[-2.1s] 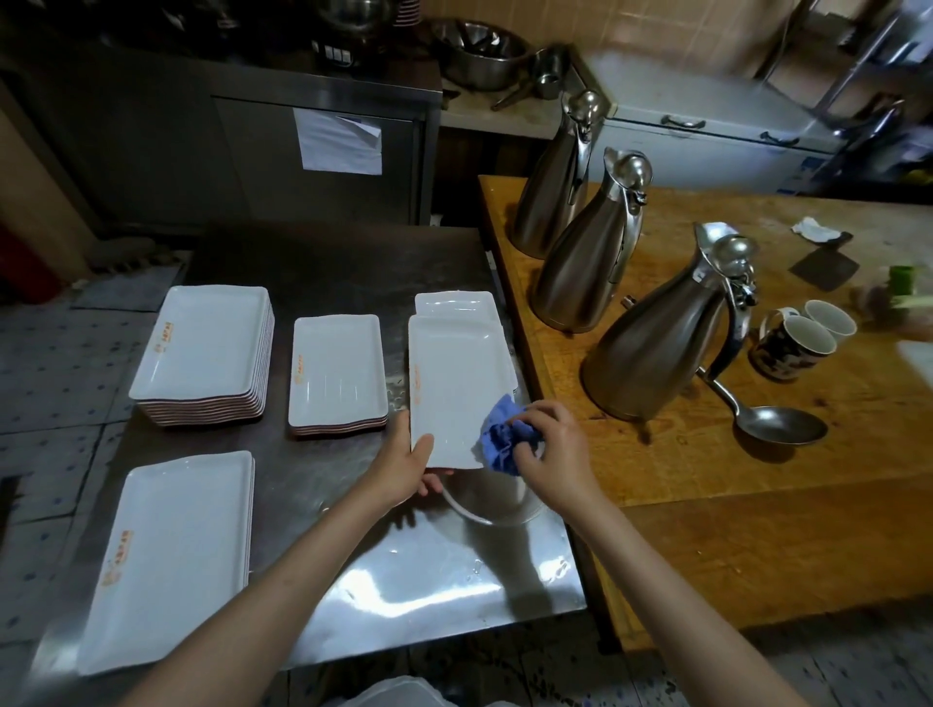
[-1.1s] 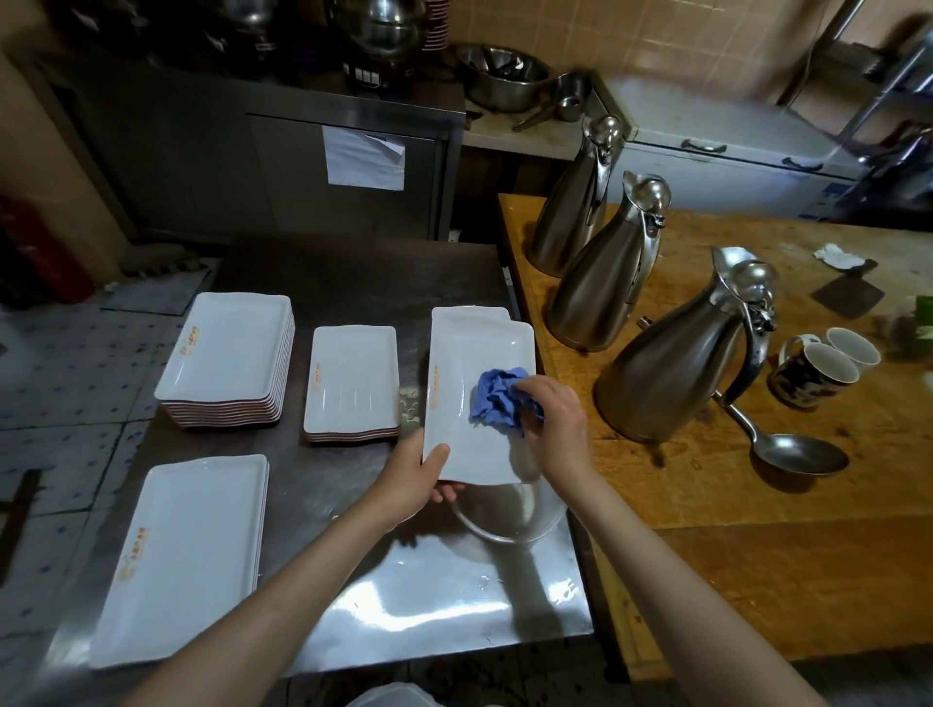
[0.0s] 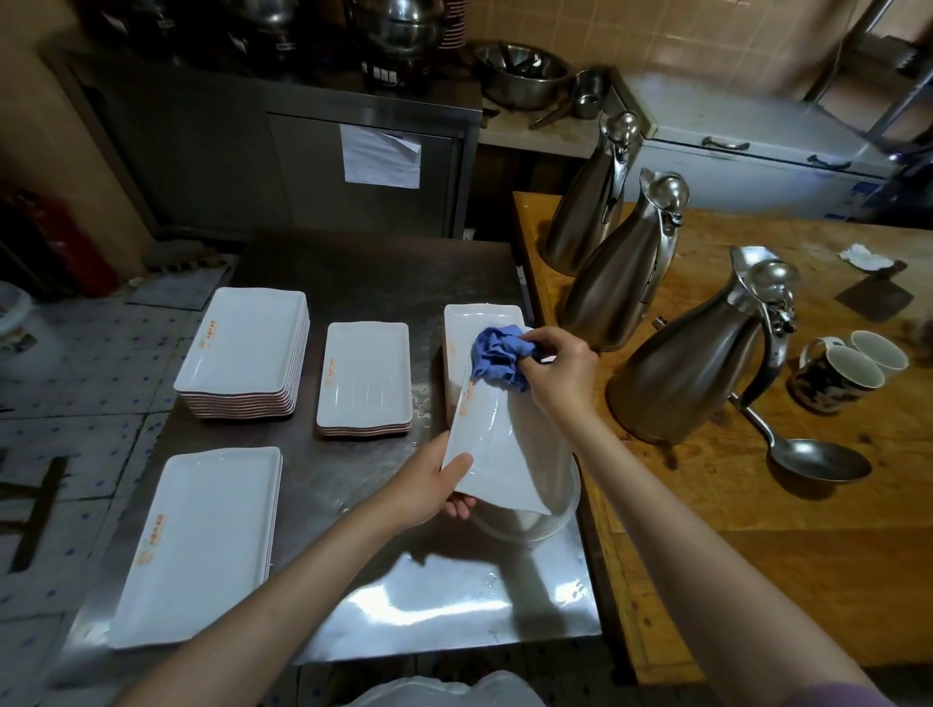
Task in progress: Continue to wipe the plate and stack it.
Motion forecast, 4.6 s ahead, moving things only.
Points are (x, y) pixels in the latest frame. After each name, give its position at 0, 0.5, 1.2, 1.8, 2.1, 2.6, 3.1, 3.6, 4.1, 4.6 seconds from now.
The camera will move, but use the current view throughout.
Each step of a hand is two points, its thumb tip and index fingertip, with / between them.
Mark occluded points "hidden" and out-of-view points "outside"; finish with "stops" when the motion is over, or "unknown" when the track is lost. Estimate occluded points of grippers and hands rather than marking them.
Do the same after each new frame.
blue cloth: (501, 357) (475, 425) (486, 463) (487, 445) (480, 444) (498, 402) (503, 404) (484, 440) (479, 433) (462, 442)
white rectangular plate: (510, 426) (504, 410) (490, 398) (477, 384) (476, 387) (475, 389) (470, 392) (472, 400) stops
left hand: (470, 451)/(480, 440) (468, 444)/(472, 428) (452, 441)/(458, 423) (441, 429)/(450, 410) (443, 430)/(449, 416) (440, 433)/(445, 423) (432, 437)/(440, 424) stops
right hand: (523, 350)/(518, 335) (499, 418)/(485, 408) (515, 457)/(496, 449) (507, 432)/(511, 401) (476, 463)/(500, 417) (504, 400)/(516, 384) (532, 386)/(539, 391) (501, 419)/(506, 423) (474, 453)/(486, 422) (481, 455)/(474, 452)

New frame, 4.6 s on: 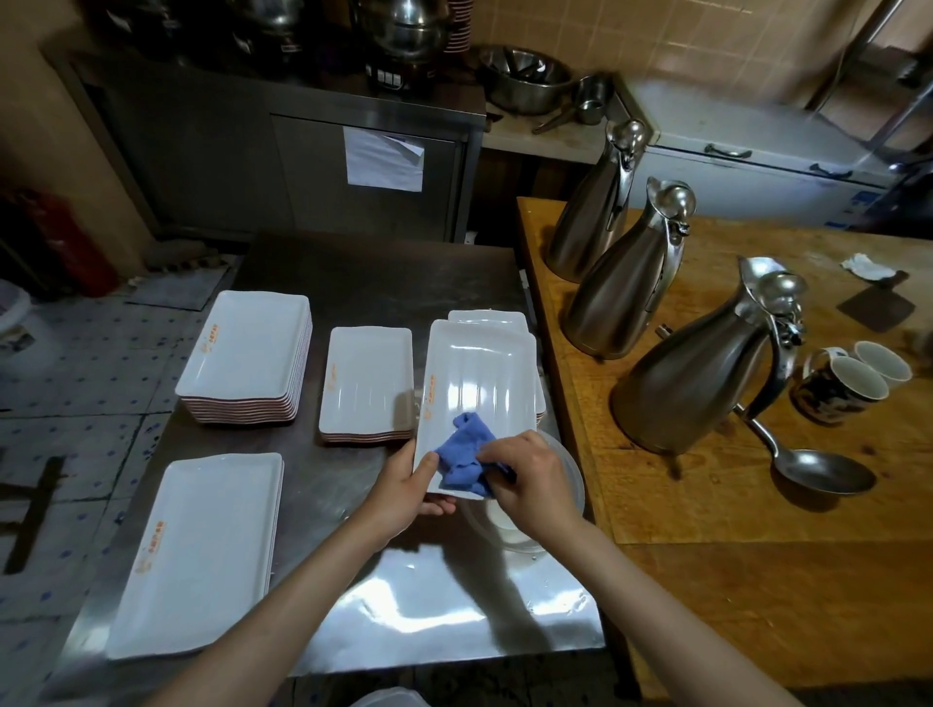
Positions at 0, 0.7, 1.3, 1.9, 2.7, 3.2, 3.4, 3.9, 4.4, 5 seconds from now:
blue cloth: (468, 452) (515, 359) (461, 396) (439, 452) (389, 453) (324, 458) (306, 466) (288, 474) stops
white rectangular plate: (478, 408) (493, 412) (492, 417) (463, 405) (384, 402) (291, 456) (259, 486) (220, 532) (196, 547) (195, 548)
left hand: (439, 448)/(447, 432) (451, 450)/(459, 441) (448, 454)/(456, 440) (423, 448)/(437, 446) (348, 456)/(358, 438) (255, 512)/(265, 497) (218, 542)/(231, 531) (173, 590)/(182, 581) (141, 599)/(130, 568) (136, 592)/(118, 562)
right hand: (487, 466)/(480, 462) (530, 372)/(530, 361) (482, 404)/(474, 391) (470, 467)/(452, 463) (423, 460)/(411, 445) (359, 466)/(345, 452) (339, 473)/(327, 460) (322, 478)/(307, 467) (320, 481)/(303, 470) (316, 483)/(301, 471)

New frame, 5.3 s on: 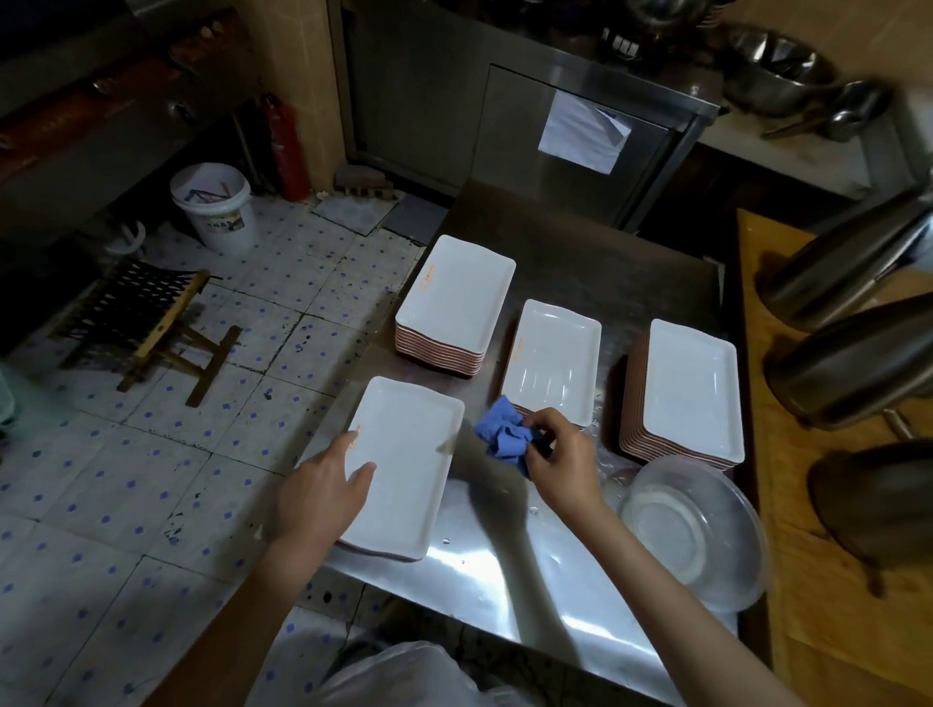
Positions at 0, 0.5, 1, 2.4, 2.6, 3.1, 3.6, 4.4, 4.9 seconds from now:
blue cloth: (506, 431) (570, 424) (593, 443) (683, 457) (707, 473) (743, 498) (753, 507) (757, 514) (749, 520)
white rectangular plate: (553, 361) (553, 361) (558, 349) (614, 378) (633, 405) (695, 456) (717, 460) (770, 463) (756, 463)
left hand: (370, 455)/(351, 422) (512, 388)/(497, 380) (521, 383)/(495, 370) (548, 402)/(551, 396) (561, 424)/(562, 420) (601, 459)/(597, 446) (610, 459)/(602, 446) (596, 491)/(627, 447) (630, 453)/(626, 437)
right hand: (527, 447)/(521, 433) (589, 443)/(587, 430) (611, 464)/(612, 449) (703, 476)/(705, 464) (725, 492)/(727, 473) (763, 520)/(766, 503) (772, 528)/(777, 511) (775, 538)/(779, 520) (770, 540)/(770, 512)

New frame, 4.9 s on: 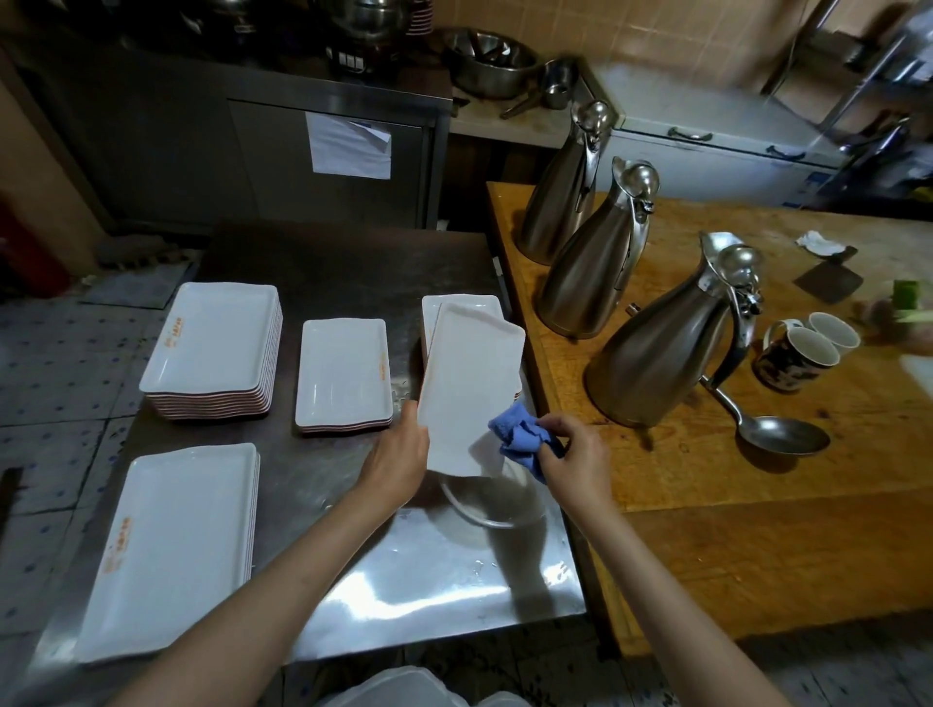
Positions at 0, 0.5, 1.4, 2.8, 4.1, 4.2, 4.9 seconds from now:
blue cloth: (522, 436) (488, 435) (493, 360) (432, 389) (442, 426) (444, 420) (470, 367)
white rectangular plate: (469, 389) (465, 392) (470, 393) (467, 394) (448, 375) stops
left hand: (417, 423)/(413, 410) (424, 429)/(426, 408) (427, 433)/(436, 416) (429, 428)/(436, 421) (413, 418)/(421, 415) (413, 419)/(420, 415) (407, 425)/(412, 414)
right hand: (541, 444)/(533, 422) (494, 451)/(490, 435) (504, 373)/(501, 354) (455, 386)/(445, 374) (438, 450)/(452, 402) (444, 440)/(455, 396) (462, 390)/(474, 369)

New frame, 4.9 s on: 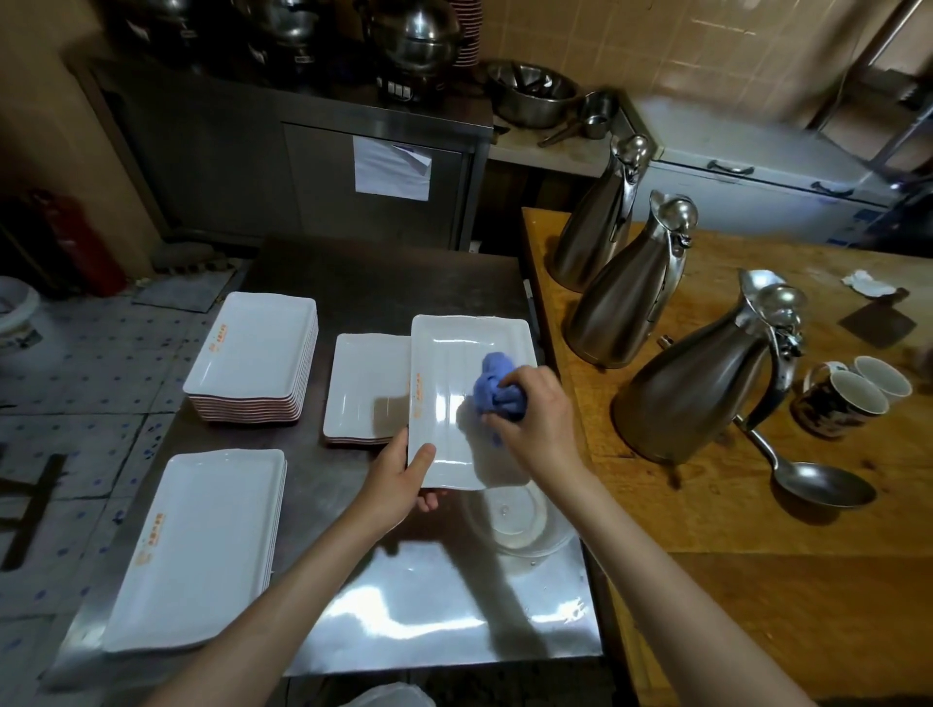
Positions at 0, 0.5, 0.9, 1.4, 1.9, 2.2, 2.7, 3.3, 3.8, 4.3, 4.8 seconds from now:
blue cloth: (497, 391) (468, 430) (486, 386) (490, 360) (474, 447) (491, 435) (511, 371) (456, 410) (435, 459) (376, 433) (298, 455)
white rectangular plate: (471, 401) (473, 401) (476, 401) (481, 412) (466, 401) (472, 399) (483, 420) (479, 417) (445, 412) (359, 429) (246, 504)
left hand: (431, 444)/(437, 433) (432, 439)/(440, 427) (433, 443)/(438, 422) (437, 448)/(446, 431) (426, 438)/(434, 423) (429, 440)/(437, 425) (440, 452)/(450, 436) (445, 453)/(449, 439) (418, 454)/(418, 441) (333, 474)/(331, 452) (216, 565)/(213, 530)
right hand: (489, 412)/(501, 393) (472, 459)/(475, 440) (487, 396)/(495, 372) (495, 364)/(495, 346) (482, 458)/(479, 443) (498, 453)/(496, 434) (523, 371)/(527, 364) (466, 412)/(464, 408) (454, 470)/(451, 465) (398, 437)/(396, 433) (321, 451)/(317, 450)

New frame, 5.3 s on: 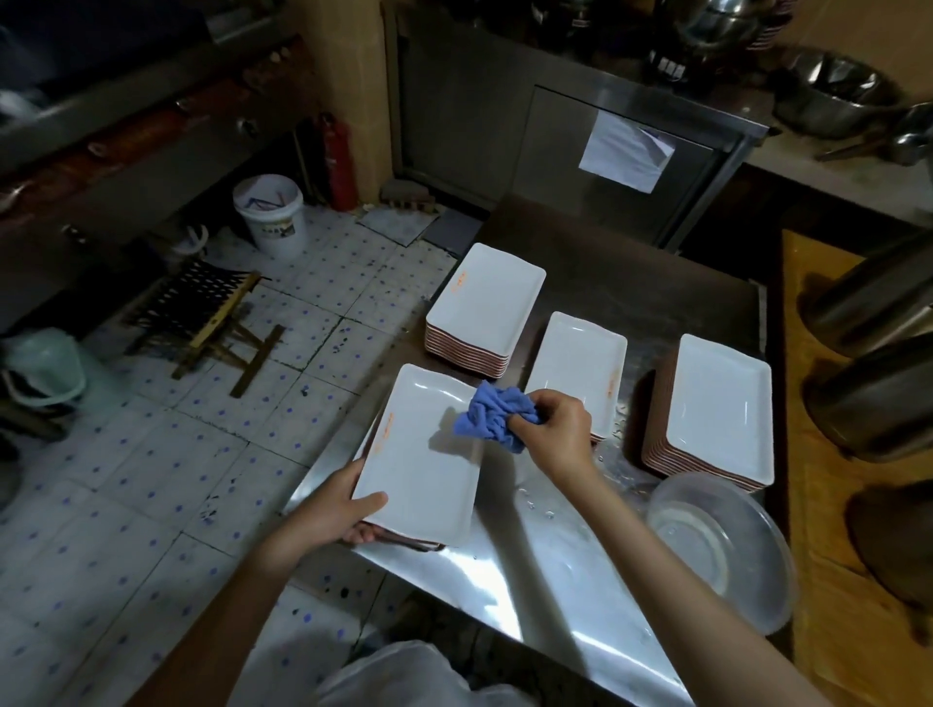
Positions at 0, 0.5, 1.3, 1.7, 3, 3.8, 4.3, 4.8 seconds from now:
blue cloth: (494, 415) (489, 418) (517, 417) (586, 417) (628, 427) (713, 455) (782, 494) (796, 511)
white rectangular plate: (576, 372) (576, 372) (576, 372) (576, 372) (574, 367) (626, 394) (677, 438) (701, 452)
left hand: (385, 493)/(387, 462) (381, 475)/(372, 424) (415, 446)/(402, 408) (522, 408)/(518, 388) (533, 375)/(522, 372) (578, 404)/(578, 401) (625, 445)/(625, 439) (642, 456)/(638, 434)
right hand: (515, 420)/(515, 420) (508, 422)/(508, 422) (535, 425)/(533, 419) (604, 427)/(604, 420) (642, 441)/(642, 433) (729, 467)/(732, 462) (800, 502)/(811, 494) (815, 522)/(826, 514)

